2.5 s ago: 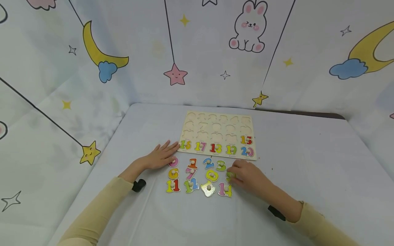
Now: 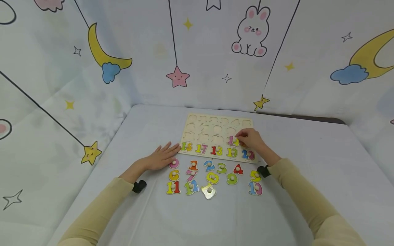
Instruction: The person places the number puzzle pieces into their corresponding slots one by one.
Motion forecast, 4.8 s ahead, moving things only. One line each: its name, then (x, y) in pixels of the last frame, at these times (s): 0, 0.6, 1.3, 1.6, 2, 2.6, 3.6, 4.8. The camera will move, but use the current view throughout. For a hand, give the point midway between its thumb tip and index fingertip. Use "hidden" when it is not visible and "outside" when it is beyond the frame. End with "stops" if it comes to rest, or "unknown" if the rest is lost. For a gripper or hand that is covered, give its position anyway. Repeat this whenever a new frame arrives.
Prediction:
green and yellow number 13 piece: (209, 191) (209, 191) (209, 191) (209, 191) (209, 191) (209, 191) (208, 191) (217, 138)
right hand: (238, 138) (236, 140) (237, 141) (238, 146) (231, 166) (209, 193) (208, 190) (218, 134)

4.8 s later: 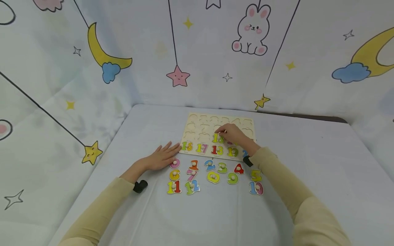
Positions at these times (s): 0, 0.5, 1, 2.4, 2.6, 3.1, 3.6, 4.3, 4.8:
green and blue number 12 piece: (192, 187) (192, 187) (192, 187) (191, 189) (191, 189) (198, 189) (204, 150) (205, 135) (204, 137)
right hand: (219, 133) (220, 135) (212, 139) (193, 189) (194, 189) (200, 188) (208, 148) (207, 131) (205, 133)

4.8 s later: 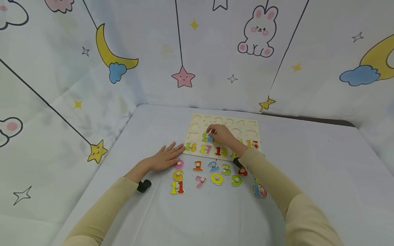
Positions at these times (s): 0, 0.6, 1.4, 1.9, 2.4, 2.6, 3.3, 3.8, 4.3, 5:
yellow and red number 11 piece: (177, 188) (177, 188) (177, 188) (177, 188) (177, 188) (176, 189) (182, 177) (196, 132) (195, 134) (192, 136)
right hand: (209, 134) (208, 135) (204, 143) (180, 185) (179, 189) (178, 190) (185, 173) (200, 129) (199, 130) (195, 132)

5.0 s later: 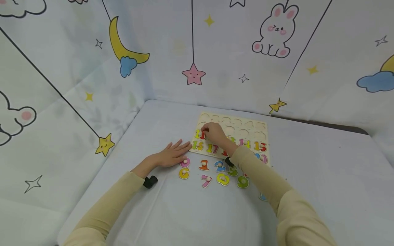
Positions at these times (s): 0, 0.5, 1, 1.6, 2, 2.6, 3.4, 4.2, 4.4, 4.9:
yellow number 6 piece: (184, 174) (184, 174) (184, 174) (184, 174) (184, 174) (184, 174) (184, 176) (203, 130) (207, 123) (205, 124)
right hand: (203, 131) (203, 135) (204, 137) (190, 164) (185, 175) (184, 175) (184, 175) (205, 127) (209, 120) (208, 121)

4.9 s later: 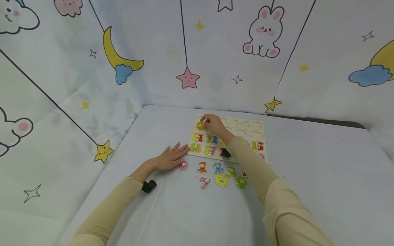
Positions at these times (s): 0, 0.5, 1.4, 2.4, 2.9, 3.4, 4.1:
right hand: (204, 123) (201, 124) (203, 125) (201, 133) (203, 134) (204, 128) (202, 130)

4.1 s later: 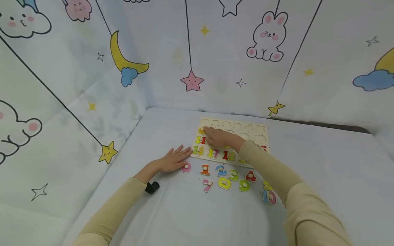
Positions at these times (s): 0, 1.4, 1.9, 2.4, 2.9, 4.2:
pink number 0 piece: (186, 167) (186, 167) (186, 167) (185, 168) (187, 171) (207, 123)
right hand: (206, 132) (190, 174) (187, 163) (186, 167) (184, 168) (209, 121)

